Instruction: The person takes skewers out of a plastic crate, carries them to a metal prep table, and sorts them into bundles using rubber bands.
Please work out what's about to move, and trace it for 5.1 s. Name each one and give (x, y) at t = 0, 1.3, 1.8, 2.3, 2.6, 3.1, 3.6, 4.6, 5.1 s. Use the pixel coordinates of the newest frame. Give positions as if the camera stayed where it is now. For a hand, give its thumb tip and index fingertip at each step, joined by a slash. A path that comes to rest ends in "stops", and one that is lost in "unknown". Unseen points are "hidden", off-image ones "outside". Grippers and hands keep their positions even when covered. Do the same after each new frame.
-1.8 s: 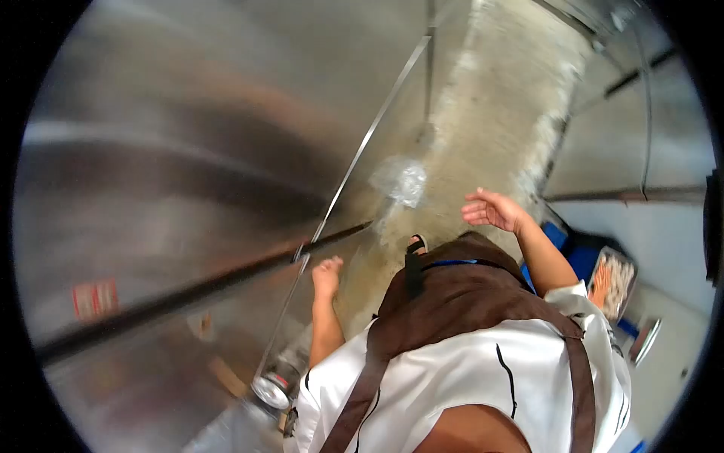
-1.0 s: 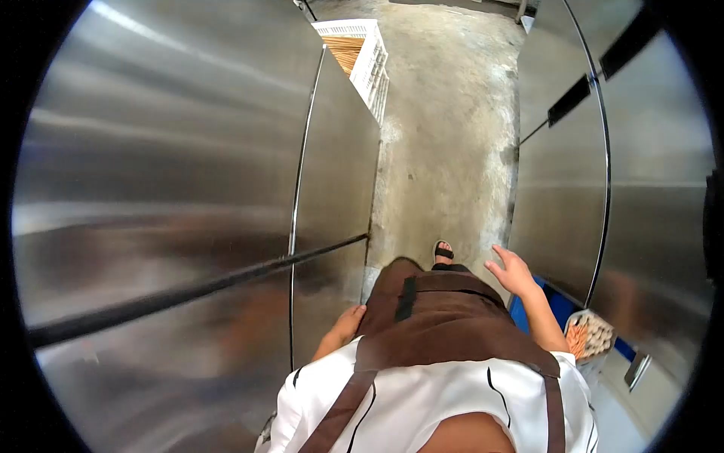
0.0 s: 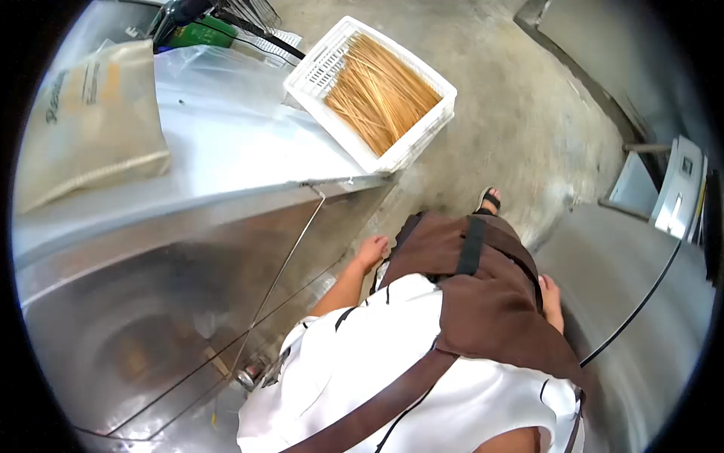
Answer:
large bundle of bamboo skewers: (373, 100) (373, 100) (373, 100) (373, 100) (373, 100) (361, 113) stops
left hand: (386, 237)/(388, 240) (466, 87)/(464, 96) (412, 73)/(407, 79) (376, 97)/(370, 103) (381, 95)/(390, 98) (383, 92)/(393, 94) (384, 93)/(394, 94) (384, 91)/(394, 92) (374, 101)/(382, 98)
right hand: (540, 278)/(543, 275) outside (372, 37)/(369, 43) (381, 98)/(379, 100) (384, 85)/(383, 89) (381, 89)/(387, 93) (389, 96)/(387, 115) (383, 100)/(375, 122) (367, 114)/(351, 128)

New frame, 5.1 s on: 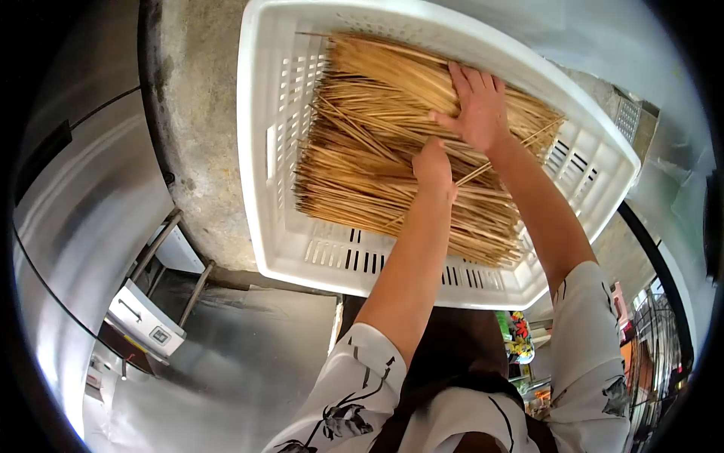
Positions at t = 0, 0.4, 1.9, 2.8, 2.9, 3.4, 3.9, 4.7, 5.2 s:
large bundle of bamboo skewers: (436, 100) (423, 110) (417, 115) (426, 111) (425, 109) (428, 104) stops
left hand: (440, 143)/(432, 151) (417, 146)/(421, 154) (459, 204)/(445, 198) (433, 203)/(411, 194) (432, 202)/(411, 194) (432, 205)/(412, 197) (433, 200)/(415, 194) (431, 198)/(411, 198) (434, 195)/(419, 180)
right hand: (438, 110)/(456, 62) (459, 68)/(467, 71) (438, 85)/(452, 64) (437, 192)/(419, 190) (431, 187)/(411, 186) (443, 162)/(422, 156) (430, 189)/(401, 183) (424, 167)/(382, 151) (423, 163)/(385, 145)

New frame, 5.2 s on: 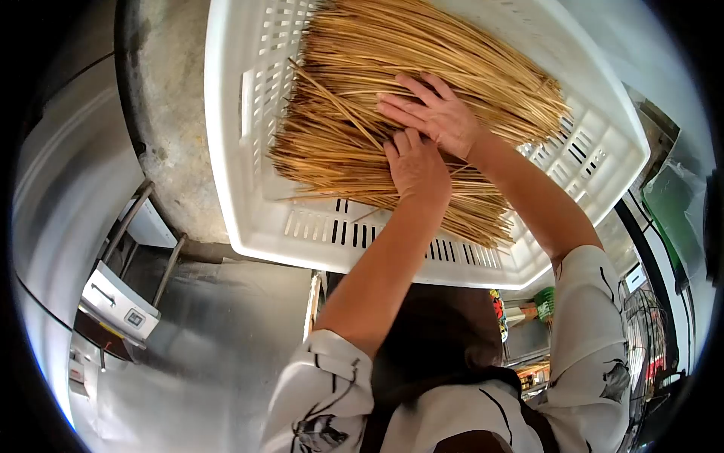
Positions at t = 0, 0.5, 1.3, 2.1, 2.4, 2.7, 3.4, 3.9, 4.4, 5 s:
large bundle of bamboo skewers: (430, 70) (435, 78) (435, 70) (426, 59) (419, 72) (415, 78) (416, 77) (422, 84) stops
left hand: (431, 163)/(414, 147) (438, 166)/(425, 139) (424, 169)/(402, 174) (392, 125)/(406, 115) (380, 130)/(399, 138) (380, 126)/(402, 134) (386, 129)/(406, 125) (388, 129)/(404, 124) (398, 123)/(409, 112) (398, 112)/(420, 96)
right hand: (420, 127)/(381, 105) (422, 124)/(381, 104) (423, 129)/(382, 116) (433, 110)/(420, 89) (452, 24)/(460, 14) (458, 16)/(464, 14) (449, 37)/(457, 23) (448, 29)/(451, 47) (434, 27)/(445, 35) (436, 34)/(442, 52)

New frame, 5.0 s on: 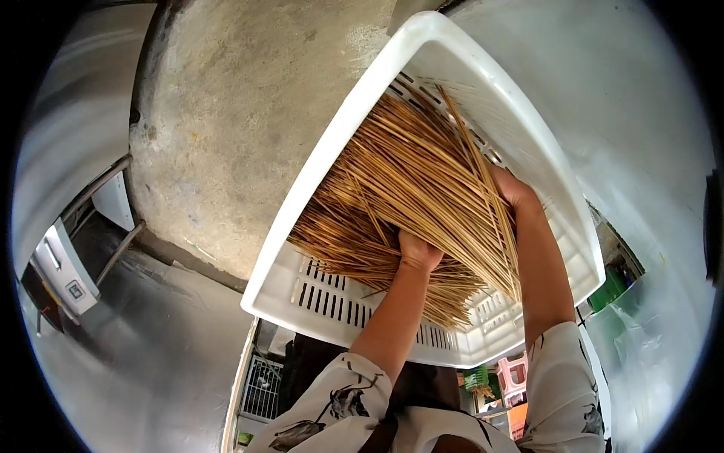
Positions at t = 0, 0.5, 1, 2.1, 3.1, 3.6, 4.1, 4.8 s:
large bundle of bamboo skewers: (436, 190) (430, 225) (451, 260) outside outside (260, 452) (258, 433) (268, 424)
small handful of bamboo skewers: hidden hidden hidden hidden (465, 182) (445, 178) (450, 164) (452, 172)
left hand: (408, 207)/(430, 197) (436, 199)/(470, 205) (486, 236)/(512, 284) outside outside outside (271, 441)/outside (273, 429)/outside
right hand: (472, 156)/(464, 165) (484, 204)/(486, 227) (465, 285)/(516, 257) outside (461, 220)/(498, 179) (439, 220)/(467, 176) (460, 202)/(478, 162) (460, 218)/(479, 175)

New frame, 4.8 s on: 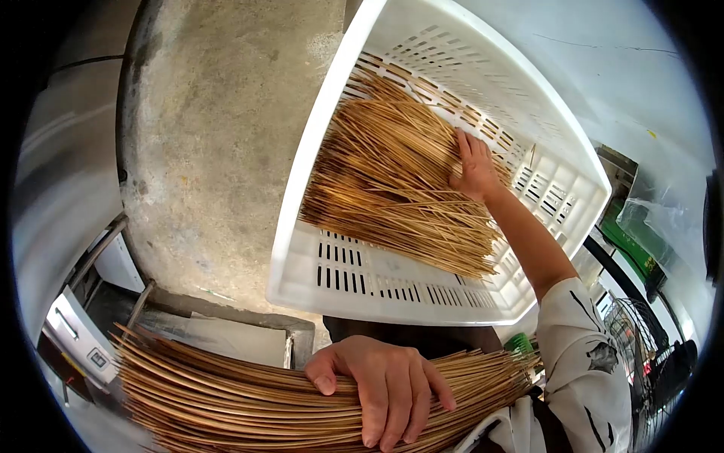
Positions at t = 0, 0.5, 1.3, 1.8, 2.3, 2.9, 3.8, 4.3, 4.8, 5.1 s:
large bundle of bamboo skewers: (322, 405) (331, 374) (308, 370) (303, 425) hidden hidden outside outside (573, 445) (585, 429)
small handful of bamboo skewers: (436, 134) (431, 133) (427, 135) (459, 119) (518, 180) hidden hidden hidden hidden hidden
left hand: (329, 404)/(370, 444) (342, 359)/(383, 415) (323, 362)/(364, 415) (322, 416)/outside outside unknown
right hand: (457, 175)/(461, 128) (445, 176)/(453, 126) (453, 165)/(455, 134) (489, 155)/(494, 129) (541, 256)/(558, 233) unknown

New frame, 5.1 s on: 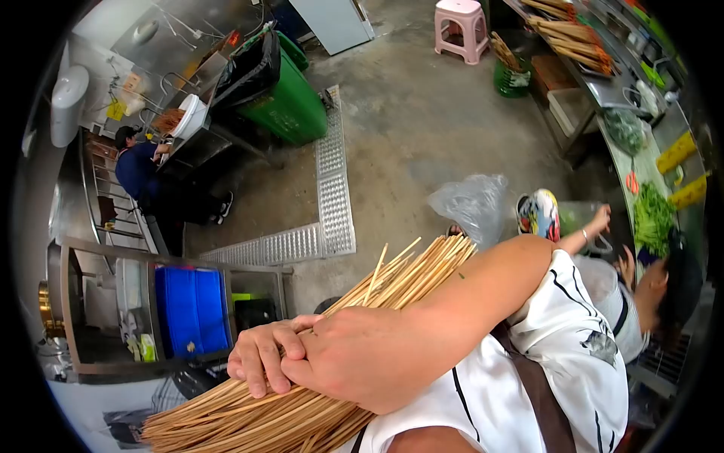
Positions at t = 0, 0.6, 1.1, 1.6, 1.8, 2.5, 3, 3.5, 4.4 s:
large bundle of bamboo skewers: (317, 374) (353, 35) outside outside outside outside outside outside outside
left hand: (243, 373)/(258, 398) (303, 40)/(315, 31) outside outside outside outside outside outside unknown
right hand: (341, 385)/(321, 371) (376, 38)/(366, 27) outside outside outside outside outside outside outside

